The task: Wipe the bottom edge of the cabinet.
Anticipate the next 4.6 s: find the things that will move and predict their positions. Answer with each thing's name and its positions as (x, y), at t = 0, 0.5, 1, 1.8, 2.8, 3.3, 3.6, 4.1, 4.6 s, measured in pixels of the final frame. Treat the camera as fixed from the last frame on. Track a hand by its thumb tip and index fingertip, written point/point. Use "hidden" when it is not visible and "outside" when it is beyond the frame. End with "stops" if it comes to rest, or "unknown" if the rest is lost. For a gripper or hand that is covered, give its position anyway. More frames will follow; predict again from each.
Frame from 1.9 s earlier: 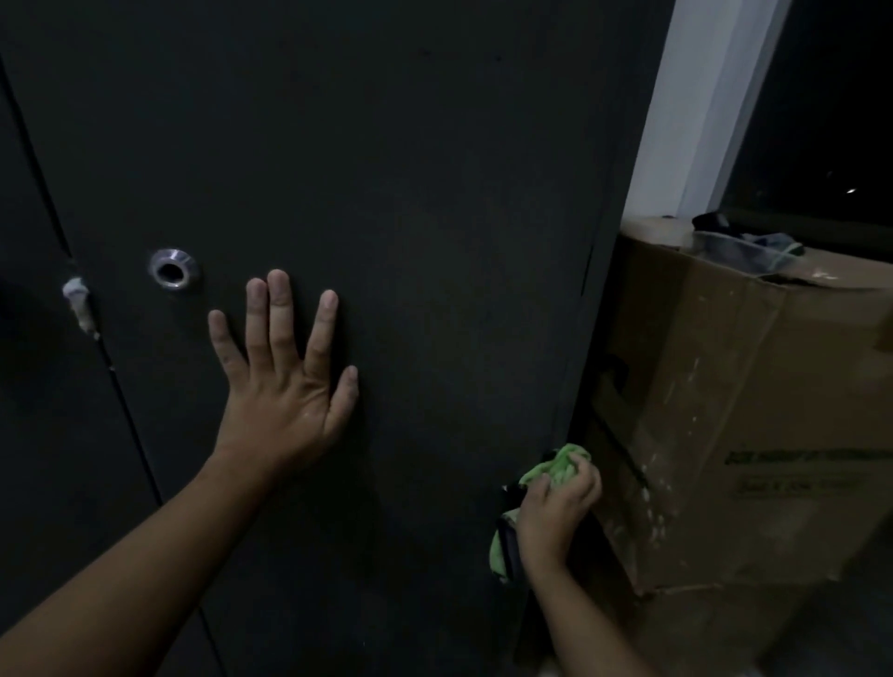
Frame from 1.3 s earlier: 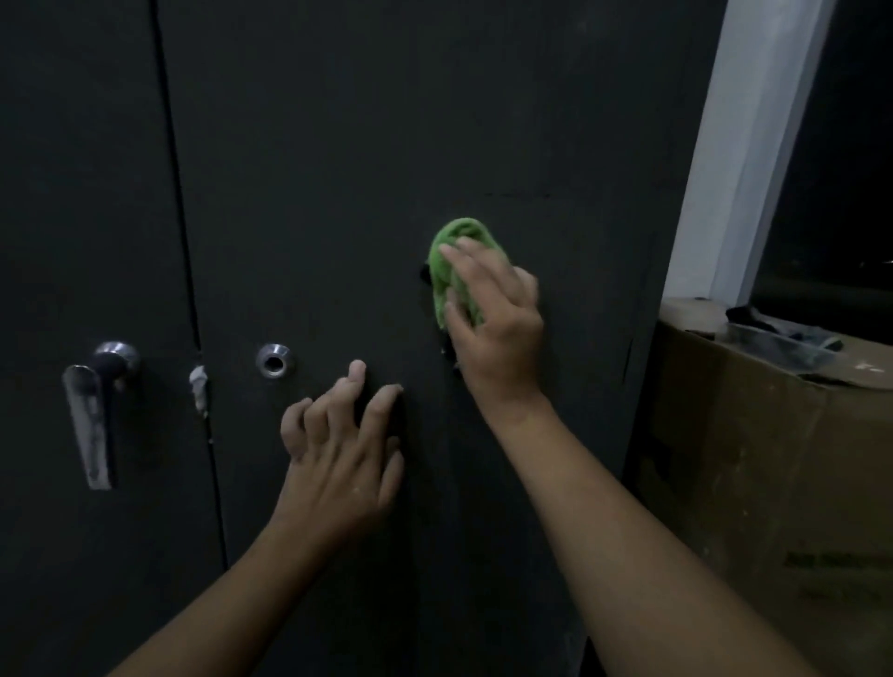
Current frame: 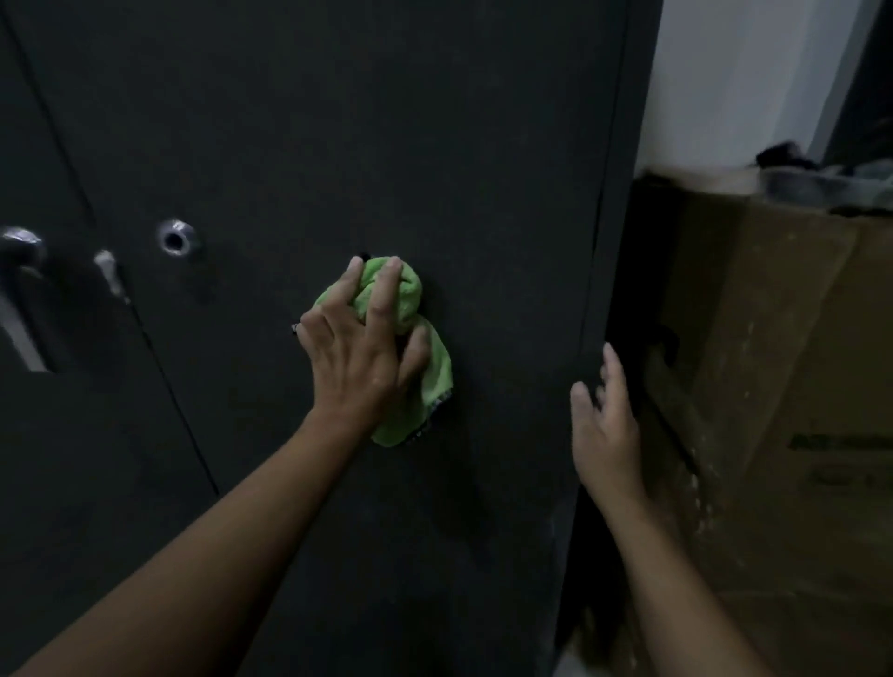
green and gray rag: (398, 342) (549, 456) (546, 559) (548, 619) (396, 541) (386, 533) (396, 597) (313, 470) (285, 505)
left hand: (417, 323)/(391, 262) (553, 479)/(583, 437) (535, 599)/(569, 580) (536, 664)/(566, 636) (395, 539)/(413, 498) (393, 535)/(396, 494) (369, 654)/(422, 599) (308, 456)/(309, 421) (280, 484)/(249, 453)
right hand: (576, 384)/(606, 345) (607, 455)/(588, 437) (581, 474)/(574, 456) (571, 502)/(568, 488) (534, 509)/(585, 462) (461, 536)/(495, 465) (467, 548)/(492, 466) stops

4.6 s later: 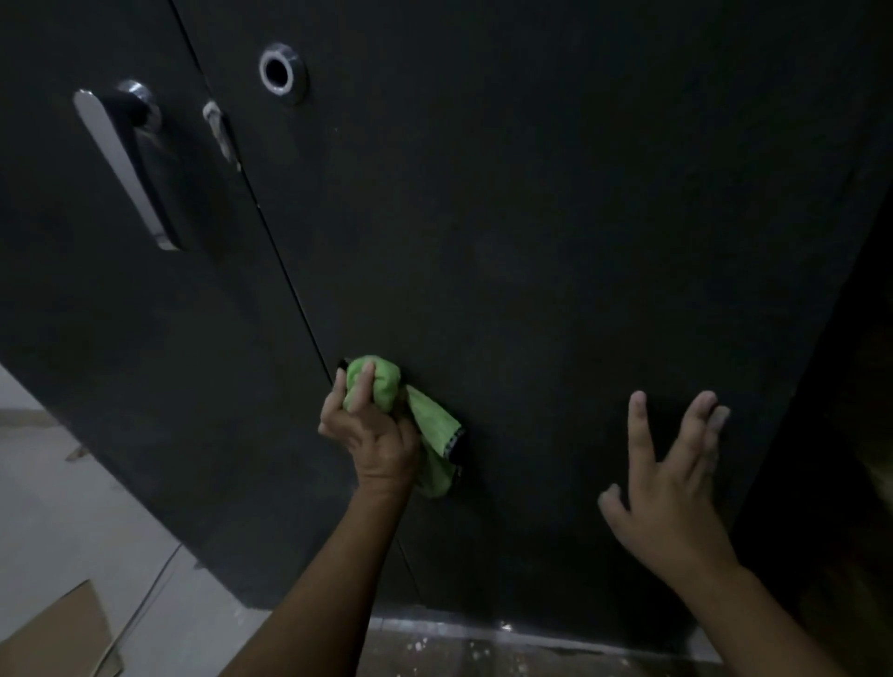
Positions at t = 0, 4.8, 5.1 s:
green and gray rag: (402, 416) hidden (651, 449)

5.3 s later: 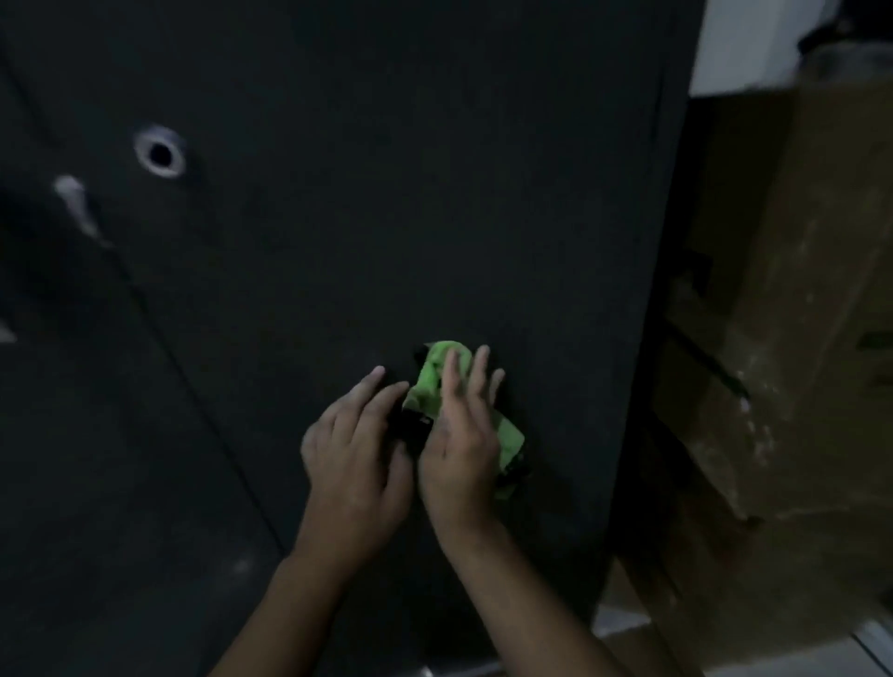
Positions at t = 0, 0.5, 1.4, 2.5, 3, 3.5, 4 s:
green and gray rag: (449, 398) (166, 317) (92, 449) (69, 658) (179, 555) (82, 661) (196, 609)
left hand: (401, 448)/(407, 386) (203, 298)/(142, 262) (114, 461)/(82, 406) outside (201, 562)/(187, 523) (60, 651)/(36, 664) (195, 597)/(169, 587)
right hand: (445, 402)/(460, 352) (232, 351)/(128, 260) (24, 383)/outside (34, 502)/outside (192, 469)/(156, 442) (234, 468)/(188, 442) (237, 467)/(194, 437)

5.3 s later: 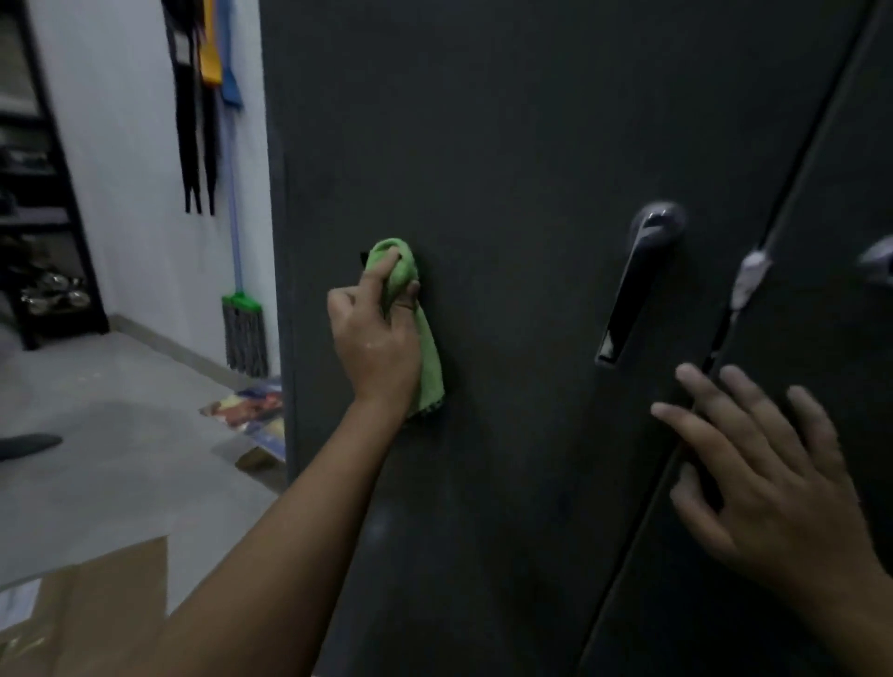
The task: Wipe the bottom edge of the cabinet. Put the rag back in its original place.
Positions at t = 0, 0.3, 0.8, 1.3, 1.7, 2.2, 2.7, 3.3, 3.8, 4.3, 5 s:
green and gray rag: (407, 318) (558, 337) (419, 63) outside outside hidden outside hidden hidden hidden hidden
left hand: (407, 289)/(395, 256) (584, 334)/(615, 279) (385, 50)/outside outside outside unknown
right hand: (691, 456)/(670, 391) (831, 338)/(777, 255) (805, 102)/(743, 25) outside outside unknown

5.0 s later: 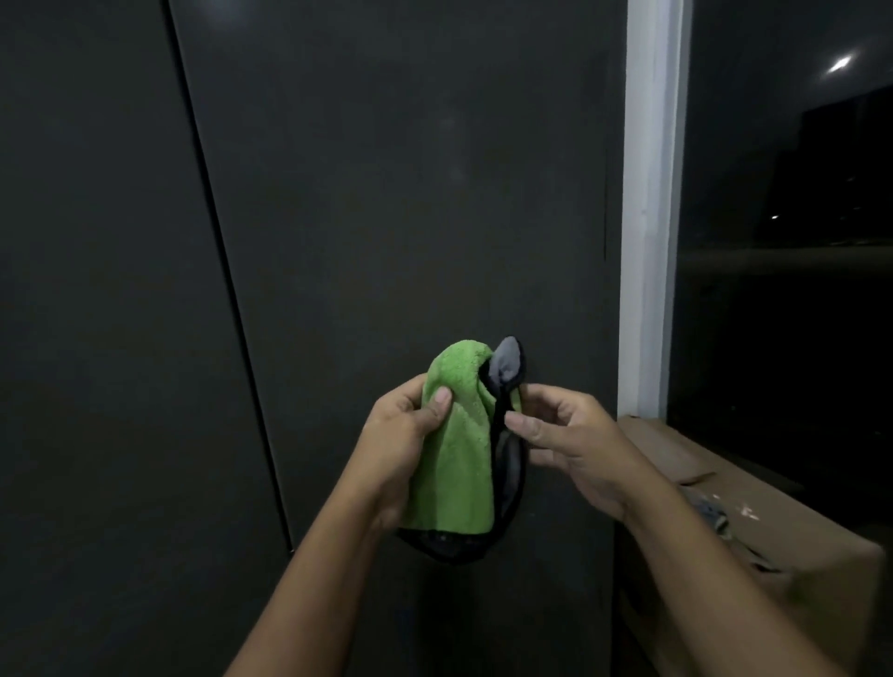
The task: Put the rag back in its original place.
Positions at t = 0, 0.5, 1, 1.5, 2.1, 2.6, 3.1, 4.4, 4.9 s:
green and gray rag: (467, 449) (455, 463) (481, 530) (505, 530) (464, 535) (476, 505) (507, 531) (531, 572) (616, 527)
left hand: (450, 393)/(474, 388) (434, 410)/(458, 387) (489, 481)/(488, 465) (383, 466)/(386, 498) (386, 467)/(391, 462) (373, 436)/(366, 454) (452, 489)/(442, 429) (511, 503)/(485, 474) (609, 548)/(604, 457)
right hand: (508, 423)/(497, 399) (495, 426)/(484, 451) (486, 449)/(475, 425) (559, 450)/(557, 445) (543, 549)/(530, 449) (566, 489)/(582, 502) (581, 507)/(598, 519) (550, 552)/(545, 528) (618, 500)/(608, 472)

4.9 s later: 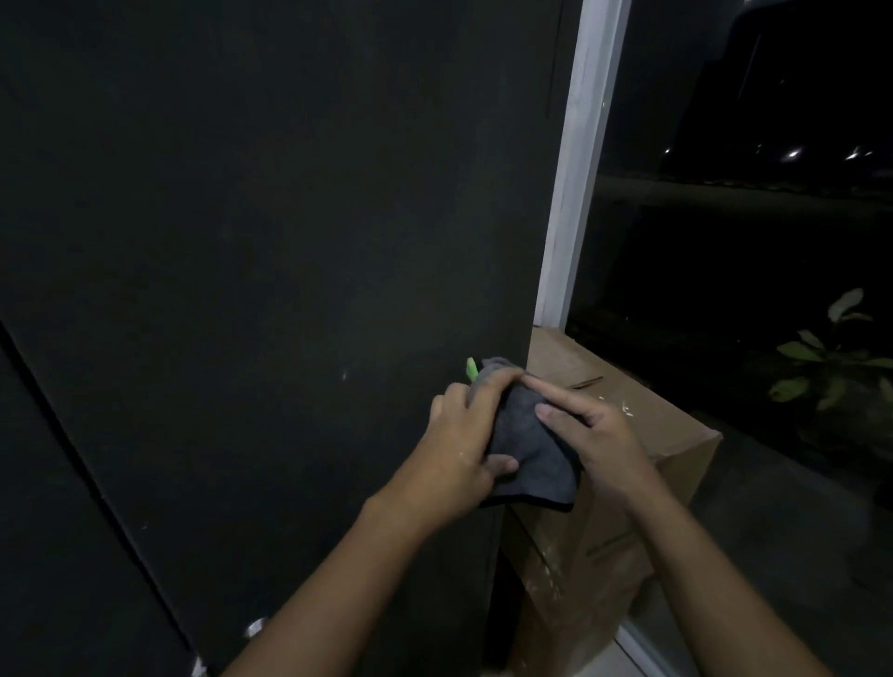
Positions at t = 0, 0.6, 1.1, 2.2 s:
green and gray rag: (527, 440) (621, 385) (609, 374) (585, 406)
left hand: (518, 461)/(523, 365) (597, 393)/(580, 365) (596, 392)/(580, 366) (582, 398)/(570, 385)
right hand: (531, 411)/(523, 381) (624, 403)/(615, 365) (620, 381)/(618, 364) (589, 397)/(578, 396)

